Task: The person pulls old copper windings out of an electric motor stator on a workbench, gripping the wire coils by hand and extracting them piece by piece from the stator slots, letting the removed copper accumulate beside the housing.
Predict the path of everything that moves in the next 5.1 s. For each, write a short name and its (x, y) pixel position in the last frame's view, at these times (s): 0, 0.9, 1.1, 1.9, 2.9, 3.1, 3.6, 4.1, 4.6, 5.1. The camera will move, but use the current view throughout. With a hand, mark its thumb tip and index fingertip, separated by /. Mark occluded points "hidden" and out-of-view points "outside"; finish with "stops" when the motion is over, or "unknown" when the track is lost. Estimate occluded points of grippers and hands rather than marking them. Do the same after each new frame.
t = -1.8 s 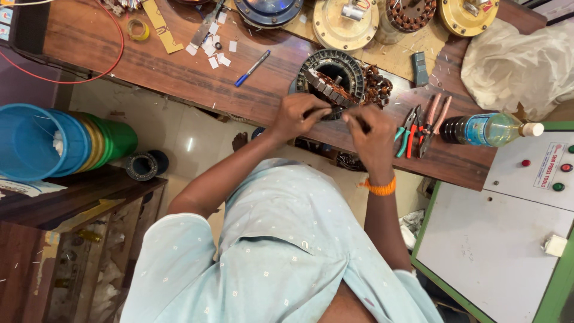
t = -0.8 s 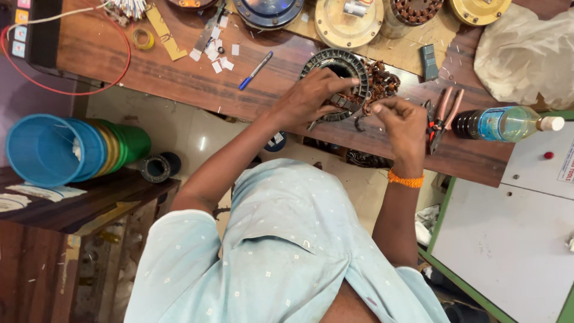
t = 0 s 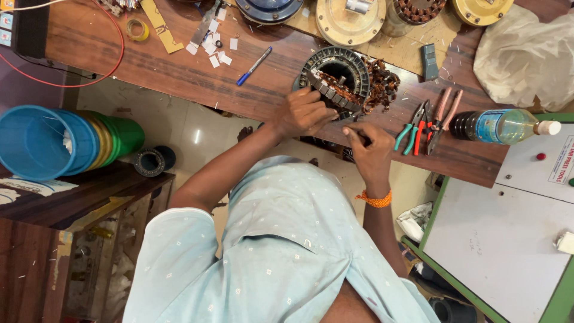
left hand: (330, 117)/(330, 112) (329, 103)/(323, 107) (335, 111)/(334, 104) (331, 110)/(353, 96) (330, 103)/(322, 103) (333, 103)/(325, 98) (332, 106)/(355, 73) (331, 118)/(344, 112) (329, 106)/(326, 105) (337, 99)/(329, 96)
right hand: (345, 127)/(349, 123) (345, 77)/(349, 78) (360, 84)/(361, 85) (335, 114)/(340, 113) (344, 78)/(348, 78) (352, 74)/(355, 74) (370, 107)/(370, 105) (332, 118)/(338, 120) (349, 112)/(352, 109) (359, 75)/(361, 71)

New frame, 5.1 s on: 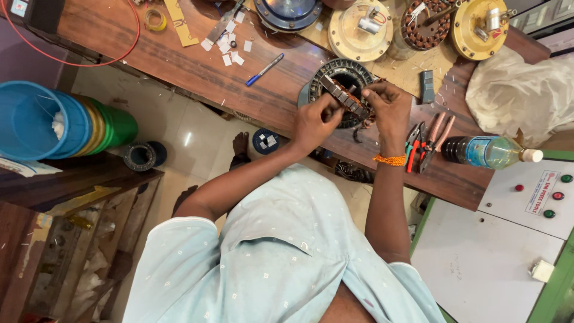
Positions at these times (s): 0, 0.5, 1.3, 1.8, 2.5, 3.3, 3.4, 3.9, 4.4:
left hand: (342, 111)/(335, 108) (339, 117)/(365, 83) (334, 125)/(334, 120) (338, 116)/(332, 118) (346, 122)/(351, 108) (343, 121)/(358, 117) (336, 120)/(348, 118) (336, 114)/(329, 113) (338, 119)/(345, 112)
right hand: (364, 91)/(366, 88) (361, 122)/(363, 119) (344, 139)/(346, 135) (355, 94)/(356, 93) (368, 101)/(370, 98) (346, 123)/(351, 123) (344, 125)/(348, 124) (353, 108)/(359, 107) (363, 98)/(365, 96)

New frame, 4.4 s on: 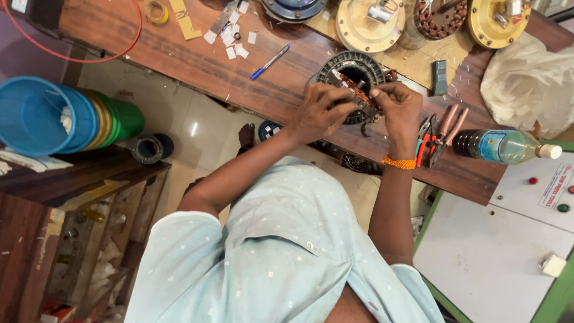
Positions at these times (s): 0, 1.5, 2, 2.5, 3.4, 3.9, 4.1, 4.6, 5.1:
small motor stator with copper windings: (353, 92) (338, 92) (340, 91) (344, 91) (348, 90) (348, 91) (350, 94) (347, 100) (344, 98)
left hand: (346, 113)/(353, 106) (329, 96)/(349, 88) (320, 121)/(329, 116) (332, 120)/(334, 109) (340, 113)/(326, 81) (339, 111)/(325, 89) (343, 111)/(343, 85) (342, 113)/(362, 78) (333, 124)/(347, 120)
right hand: (372, 90)/(374, 88) (332, 107)/(332, 105) (330, 123)/(333, 121) (350, 119)/(354, 114) (359, 87)/(363, 85) (365, 78)/(367, 77) (370, 81)/(373, 82) (349, 123)/(354, 122) (342, 127)/(345, 128)

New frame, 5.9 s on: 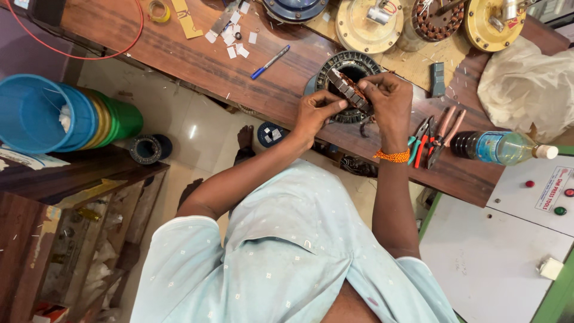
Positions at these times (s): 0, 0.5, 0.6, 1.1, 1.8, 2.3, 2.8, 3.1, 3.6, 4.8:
small motor stator with copper windings: (348, 91) (352, 102) (348, 102) (350, 107) (350, 110) (356, 108) (347, 103) (341, 97) (341, 95) (347, 101)
left hand: (344, 105)/(342, 106) (347, 112)/(369, 86) (345, 113)/(370, 82) (335, 123)/(356, 124) (343, 131)/(336, 129) (357, 131)/(379, 120) (336, 108)/(371, 95) (327, 112)/(352, 113) (330, 118)/(333, 113) (340, 111)/(367, 64)
right hand: (362, 84)/(363, 82) (374, 102)/(376, 99) (370, 111)/(372, 109) (344, 130)/(348, 133) (366, 124)/(372, 123) (381, 113)/(382, 111) (341, 122)/(346, 121) (332, 119)/(335, 117) (348, 124)/(353, 123) (343, 122)/(349, 122)

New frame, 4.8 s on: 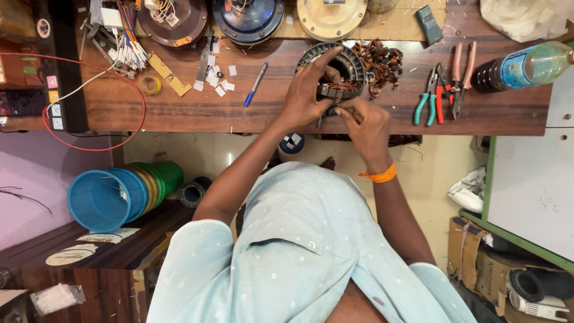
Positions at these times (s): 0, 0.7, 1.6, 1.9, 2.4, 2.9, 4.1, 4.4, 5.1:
small motor stator with copper windings: (334, 90) (332, 83) (327, 78) (335, 81) (335, 85) (332, 82) (335, 87) (337, 85) (327, 80)
left hand: (333, 100)/(337, 49) (336, 112)/(338, 105) (334, 93)/(327, 94) (335, 93)/(339, 57) (330, 96)/(341, 72) (332, 106)/(334, 101) (334, 99)/(353, 67) (333, 96)/(350, 74) (331, 96)/(325, 98)
right hand: (340, 110)/(346, 107) (340, 128)/(343, 125) (337, 58)/(342, 56) (360, 67)/(361, 67) (338, 102)/(339, 102) (351, 115)/(354, 110) (352, 102)/(356, 100) (339, 102)/(341, 103) (345, 86)/(347, 81)

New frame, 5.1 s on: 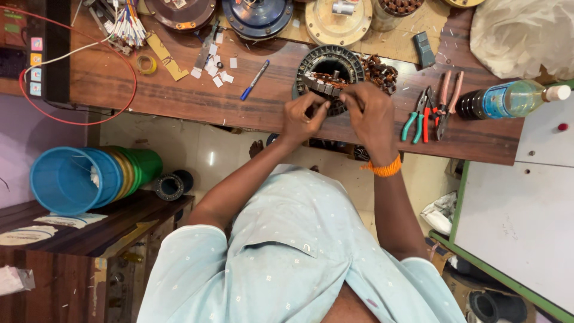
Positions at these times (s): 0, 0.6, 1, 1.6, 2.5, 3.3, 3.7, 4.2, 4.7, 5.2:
left hand: (328, 103)/(323, 104) (330, 100)/(323, 103) (335, 101)/(346, 75) (330, 103)/(344, 80) (331, 98)/(324, 102) (331, 101)/(348, 76) (331, 105)/(349, 97) (328, 102)/(323, 104) (335, 104)/(337, 91) (330, 105)/(347, 86)
right hand: (344, 95)/(347, 90) (334, 71)/(338, 73) (347, 66)/(350, 63) (337, 108)/(340, 106) (343, 86)/(346, 84) (351, 102)/(354, 100) (336, 110)/(338, 106) (347, 115)/(351, 113) (348, 73)/(352, 70) (344, 114)/(348, 112)

